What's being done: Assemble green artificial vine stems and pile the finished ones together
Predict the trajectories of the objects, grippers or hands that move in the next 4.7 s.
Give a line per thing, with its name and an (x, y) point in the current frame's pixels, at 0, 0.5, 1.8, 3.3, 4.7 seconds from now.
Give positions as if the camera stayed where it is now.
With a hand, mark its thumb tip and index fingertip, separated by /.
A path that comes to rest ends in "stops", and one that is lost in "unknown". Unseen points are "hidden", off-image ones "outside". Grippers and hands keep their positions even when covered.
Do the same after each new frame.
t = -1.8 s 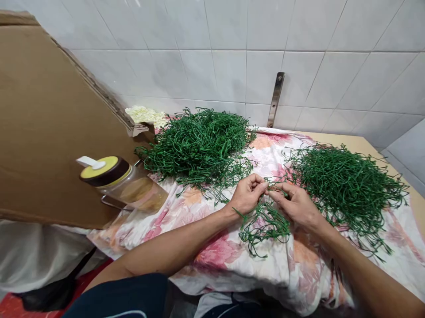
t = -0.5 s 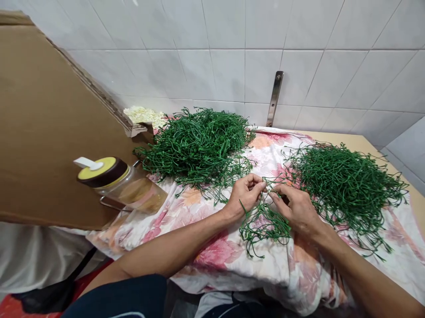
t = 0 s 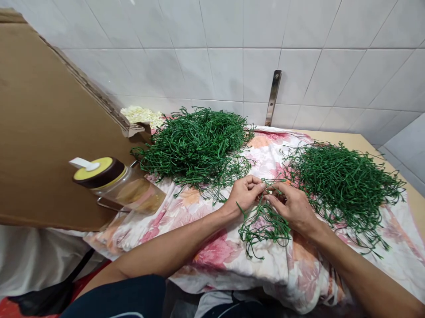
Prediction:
tangled bunch of green artificial stems: (264, 223) (266, 229) (248, 226) (252, 234) (258, 242)

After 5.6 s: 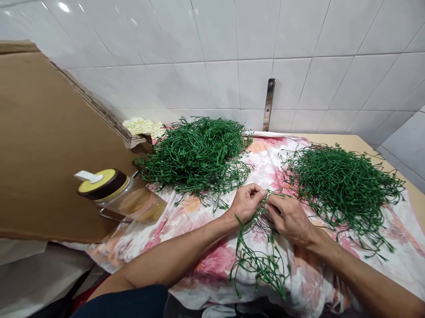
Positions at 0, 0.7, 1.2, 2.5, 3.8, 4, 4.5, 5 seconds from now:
tangled bunch of green artificial stems: (260, 250) (255, 244) (255, 248) (263, 245) (265, 250) (265, 250) (273, 250) (273, 250)
small bundle of green artificial stems: hidden hidden hidden (288, 179) (285, 190) (285, 191) (281, 202) (287, 187)
left hand: (269, 188)/(262, 195) (267, 185)/(264, 193) (271, 189)/(264, 198) (268, 187)/(264, 192) (273, 191)/(266, 195) (271, 192)/(265, 197) (270, 197)/(266, 202) (268, 191)/(263, 195)
right hand: (266, 210)/(268, 218) (275, 196)/(267, 191) (268, 199)/(268, 203) (281, 183)/(282, 190) (273, 193)/(275, 201) (273, 195)/(272, 199) (272, 203)/(278, 211) (282, 187)/(287, 197)

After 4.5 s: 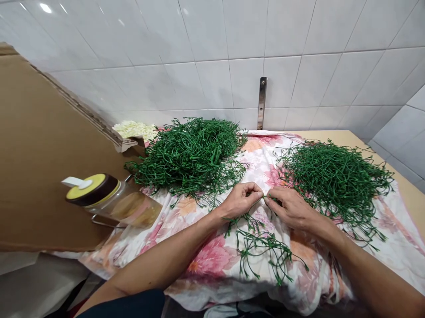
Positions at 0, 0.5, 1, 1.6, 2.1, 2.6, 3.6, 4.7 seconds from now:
small bundle of green artificial stems: (276, 199) (282, 184) (273, 192) (272, 200) (274, 192) (276, 193) (278, 189) hidden
left hand: (265, 194)/(262, 199) (262, 189)/(259, 193) (262, 187)/(260, 191) (260, 190)/(262, 194) (260, 195)/(266, 193) (259, 196)/(271, 193) (261, 189)/(263, 193) (250, 175)/(249, 180)
right hand: (267, 201)/(274, 208) (277, 184)/(282, 194) (259, 193)/(265, 202) (265, 187)/(268, 203) (261, 195)/(268, 203) (260, 199)/(267, 205) (265, 194)/(270, 199) unknown

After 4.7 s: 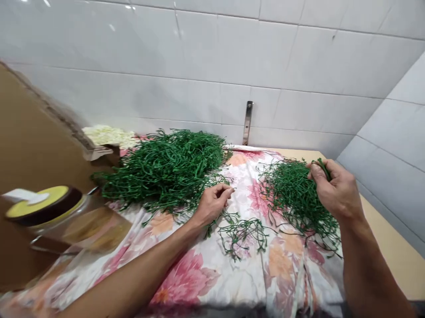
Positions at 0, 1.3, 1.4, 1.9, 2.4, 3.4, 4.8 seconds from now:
tangled bunch of green artificial stems: (242, 234) (241, 216) (248, 208) (254, 200) (255, 201) (257, 201) (254, 207)
left hand: (235, 190)/(233, 195) (230, 183)/(236, 187) (232, 184)/(238, 187) (235, 191)/(231, 178) (225, 195)/(223, 170) (229, 195)/(229, 181) (244, 205)/(242, 210)

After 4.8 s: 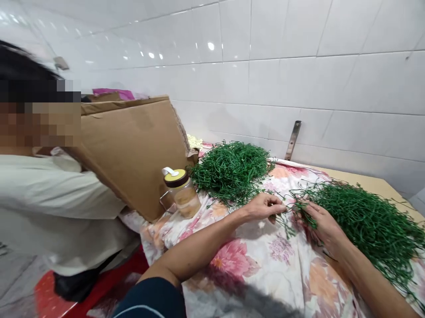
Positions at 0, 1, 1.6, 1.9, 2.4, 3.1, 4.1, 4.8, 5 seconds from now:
tangled bunch of green artificial stems: (297, 215) (288, 210) (291, 204) (291, 199) (289, 207) (292, 206) (285, 201) stops
left hand: (290, 209)/(285, 214) (284, 198)/(281, 206) (286, 201)/(282, 202) (283, 201)/(279, 198) (289, 212)/(287, 204) (287, 205)/(287, 204) (288, 200)/(280, 208) (286, 196)/(279, 202) (287, 199)/(280, 204)
right hand: (299, 204)/(298, 203) (295, 214)/(298, 217) (301, 210)/(296, 200) (314, 203)/(305, 196) (297, 210)/(291, 206) (303, 207)/(298, 203) (299, 209)/(293, 205) (298, 209)/(293, 207) (297, 212)/(294, 212)

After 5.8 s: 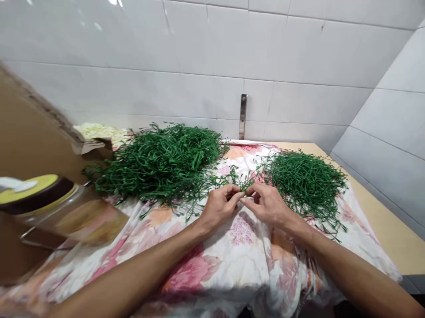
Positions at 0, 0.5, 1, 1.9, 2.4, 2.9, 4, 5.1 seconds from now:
left hand: (244, 194)/(243, 198) (243, 191)/(243, 200) (243, 192)/(241, 201) (241, 190)/(237, 201) (243, 190)/(238, 200) (242, 194)/(237, 201) (238, 203)/(240, 205) (245, 189)/(233, 198)
right hand: (245, 200)/(246, 198) (253, 199)/(251, 201) (247, 199)/(246, 203) (245, 196)/(244, 199) (246, 195)/(244, 198) (248, 197)/(244, 198) (246, 197)/(245, 201) (251, 194)/(251, 192)

